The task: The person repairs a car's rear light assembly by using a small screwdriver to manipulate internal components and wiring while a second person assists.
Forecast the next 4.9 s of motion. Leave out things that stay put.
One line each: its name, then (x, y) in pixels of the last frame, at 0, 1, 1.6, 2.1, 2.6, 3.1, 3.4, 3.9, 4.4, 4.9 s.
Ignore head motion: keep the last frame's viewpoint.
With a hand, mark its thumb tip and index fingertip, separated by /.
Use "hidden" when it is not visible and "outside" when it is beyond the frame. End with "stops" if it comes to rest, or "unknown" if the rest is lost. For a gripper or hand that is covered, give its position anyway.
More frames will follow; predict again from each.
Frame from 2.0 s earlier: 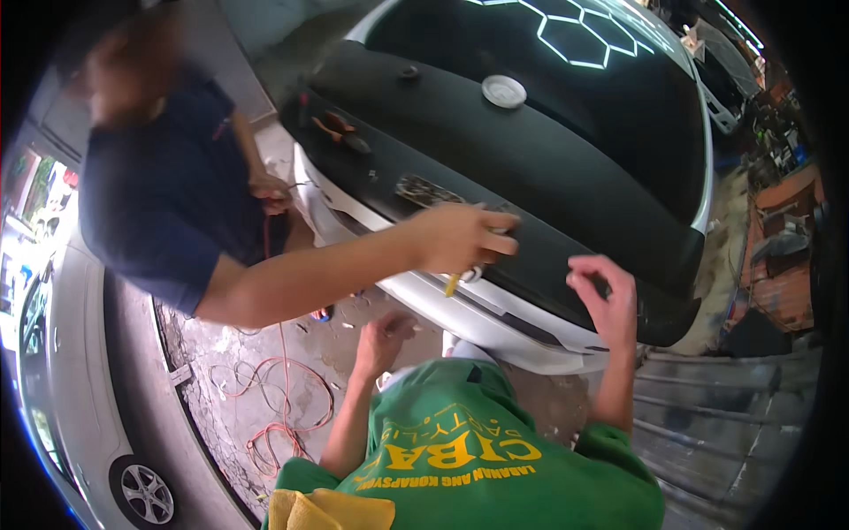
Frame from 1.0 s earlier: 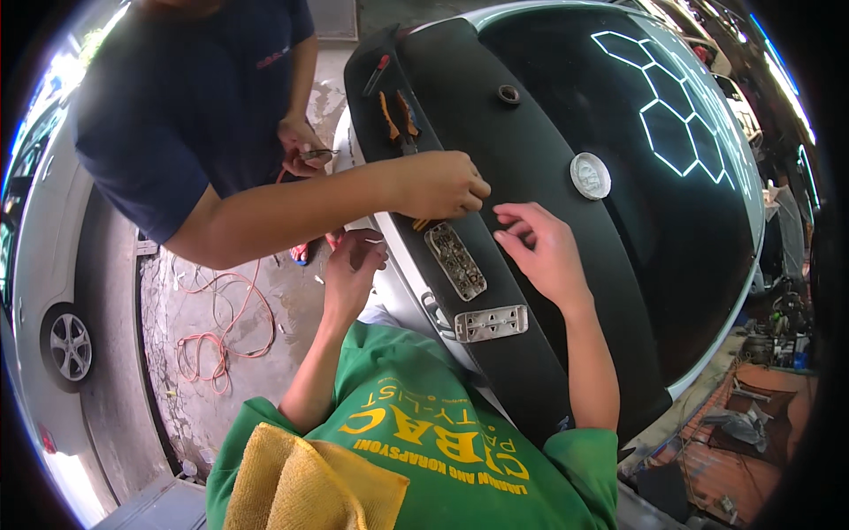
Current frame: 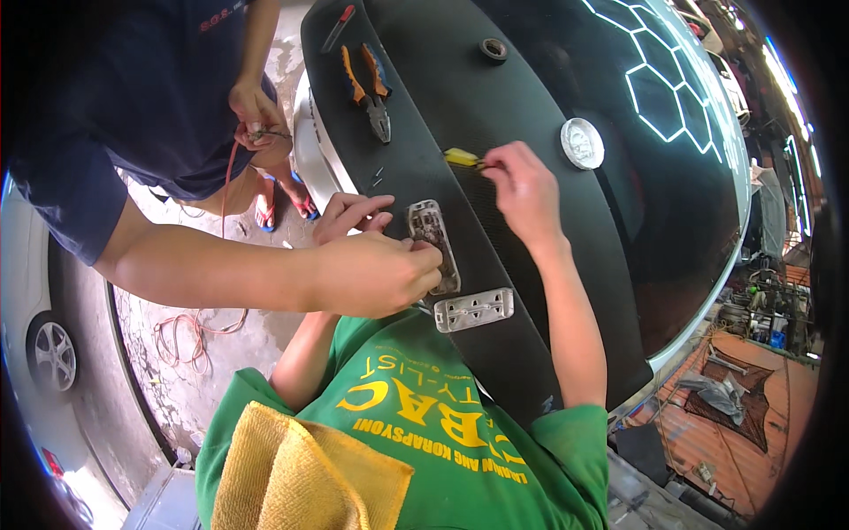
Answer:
small yellow and black screwdriver: (467, 160) (496, 190) (480, 191) (473, 188) (477, 190) (456, 198) (485, 198) (531, 220) (578, 276) (545, 242)
open socket base with metal contacts: (432, 246) (441, 245) (440, 246) (440, 248) (440, 247) (440, 247) (441, 246) (442, 252) (447, 265) (445, 260)
left hand: (387, 220)/(386, 203) (437, 272)/(443, 210) (438, 271)/(445, 209) (438, 271)/(446, 208) (439, 269)/(446, 207) (440, 269)/(446, 209) (437, 252)/(450, 216) (445, 239)/(447, 230) (436, 232)/(439, 228) (411, 246)/(442, 220)
right hand: (490, 173)/(492, 162) (494, 227)/(521, 204) (481, 226)/(506, 211) (499, 223)/(493, 203) (508, 227)/(491, 189) (504, 237)/(484, 212) (502, 236)/(490, 214) (537, 245)/(533, 220) (521, 267)/(532, 246) (506, 245)/(512, 237)

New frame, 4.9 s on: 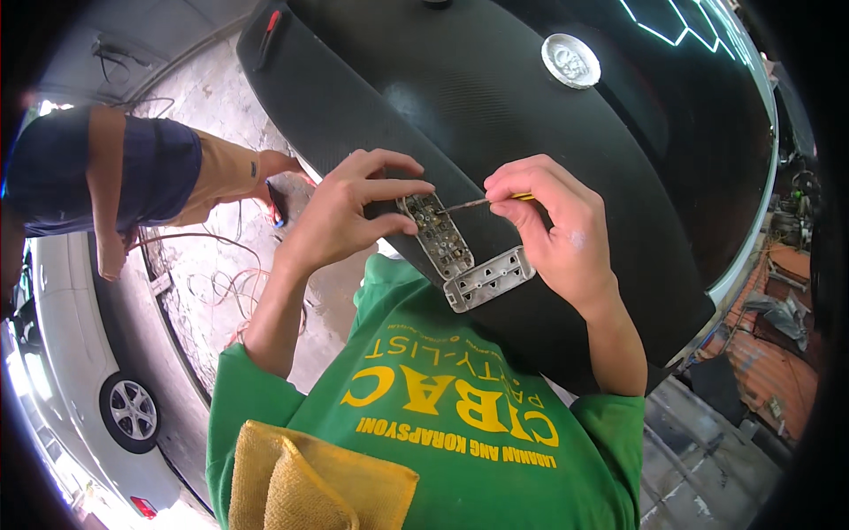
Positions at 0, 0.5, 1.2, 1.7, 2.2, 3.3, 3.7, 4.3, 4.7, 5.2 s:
small yellow and black screwdriver: (499, 200) (462, 202) (455, 201) (447, 206) (441, 206) (456, 200) stops
open socket base with metal contacts: (436, 233) (449, 235) stops
left hand: (405, 226)/(428, 190) (430, 240)/(442, 205) (434, 240)/(441, 204) (433, 240)/(440, 202) stops
right hand: (498, 201)/(499, 191) (486, 205)/(483, 196) (469, 215)/(477, 204) (473, 218)/(451, 198) (466, 223)/(445, 209) (480, 222)/(451, 199) (474, 231)/(433, 210) (464, 212)/(448, 198) (461, 221)/(447, 205) (475, 218)/(441, 201)

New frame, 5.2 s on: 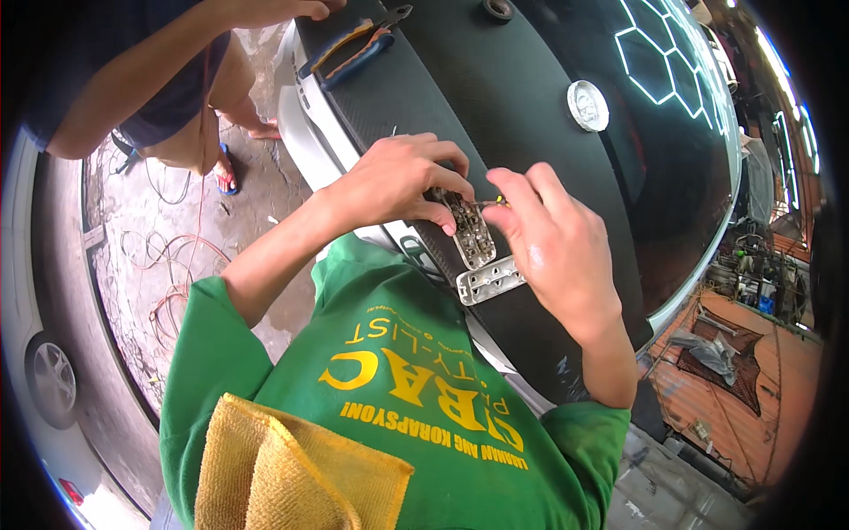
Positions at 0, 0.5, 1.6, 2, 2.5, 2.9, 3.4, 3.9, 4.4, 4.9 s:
small yellow and black screwdriver: (497, 201) (492, 203) (535, 215) (550, 220) (532, 229) (517, 225) (506, 224) (503, 223) (519, 228) (516, 214)
left hand: (451, 231)/(462, 194) (450, 229)/(464, 193) (444, 228)/(462, 195) (447, 206)/(462, 195) (445, 198)/(455, 189) (444, 191)/(453, 183) (443, 192)/(454, 184) (441, 194)/(453, 186) (441, 197)/(453, 189) (447, 200)/(457, 191)
right hand: (514, 220)/(492, 198) (504, 225)/(489, 201) (510, 234)/(500, 212) (580, 237)/(569, 230) (543, 233)/(539, 224) (526, 223)/(516, 217) (512, 228)/(501, 211) (512, 229)/(495, 214) (522, 235)/(523, 222) (520, 225)/(522, 211)

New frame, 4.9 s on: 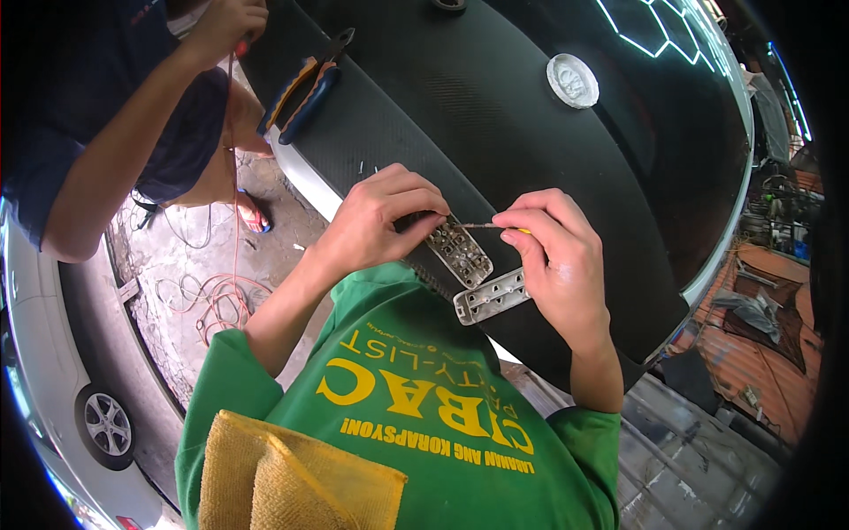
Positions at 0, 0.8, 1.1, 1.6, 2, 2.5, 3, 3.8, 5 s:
small yellow and black screwdriver: (501, 227) (500, 216) (503, 217) (493, 225) (488, 223) (481, 220) (473, 217) (462, 223) hidden
left hand: (433, 220)/(441, 211) (440, 226)/(462, 212) (440, 225)/(457, 214) (434, 221)/(446, 212) (432, 219)/(443, 207) (435, 215)/(441, 202) (440, 211)/(448, 204) (421, 215)/(434, 212) (425, 219)/(435, 212)
right hand: (510, 235)/(505, 223) (500, 223)/(497, 204) (501, 223)/(501, 205) (498, 230)/(484, 213) (489, 239)/(454, 214) (486, 226)/(473, 205) (507, 226)/(477, 202) (503, 217)/(473, 189) (478, 212)/(480, 191)

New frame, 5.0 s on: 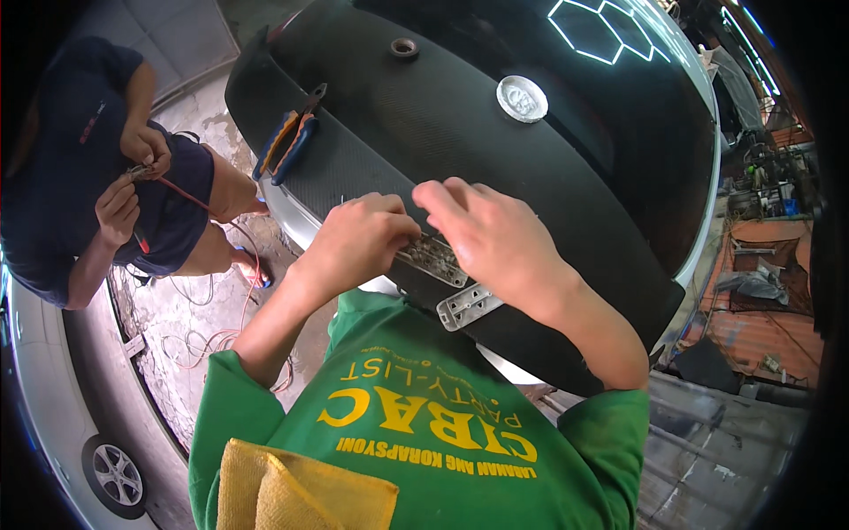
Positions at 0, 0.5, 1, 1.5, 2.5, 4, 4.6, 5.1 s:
small yellow and black screwdriver: hidden (430, 228) (436, 224) (447, 306) (489, 234) (475, 218) (456, 221) (450, 215)
right hand: (444, 223)/(441, 204) (435, 219)/(440, 203) (463, 223)/(433, 217) (465, 290)/(448, 228) (507, 240)/(492, 229) (479, 220)/(477, 201) (470, 223)/(453, 205) (442, 229)/(419, 203)

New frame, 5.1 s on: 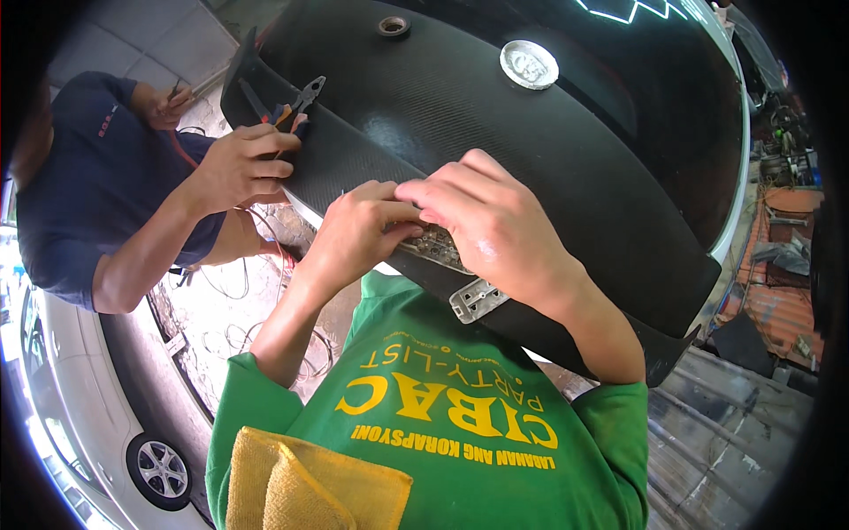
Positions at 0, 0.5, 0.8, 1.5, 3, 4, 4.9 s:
small yellow and black screwdriver: (449, 203) (438, 198) (434, 215) hidden (490, 212) stops
right hand: (443, 218)/(411, 195) (446, 201)/(436, 189) (443, 212)/(408, 192) (457, 222)/(421, 219) (493, 203)/(489, 203) (494, 206)/(490, 206) (487, 218)/(486, 213)

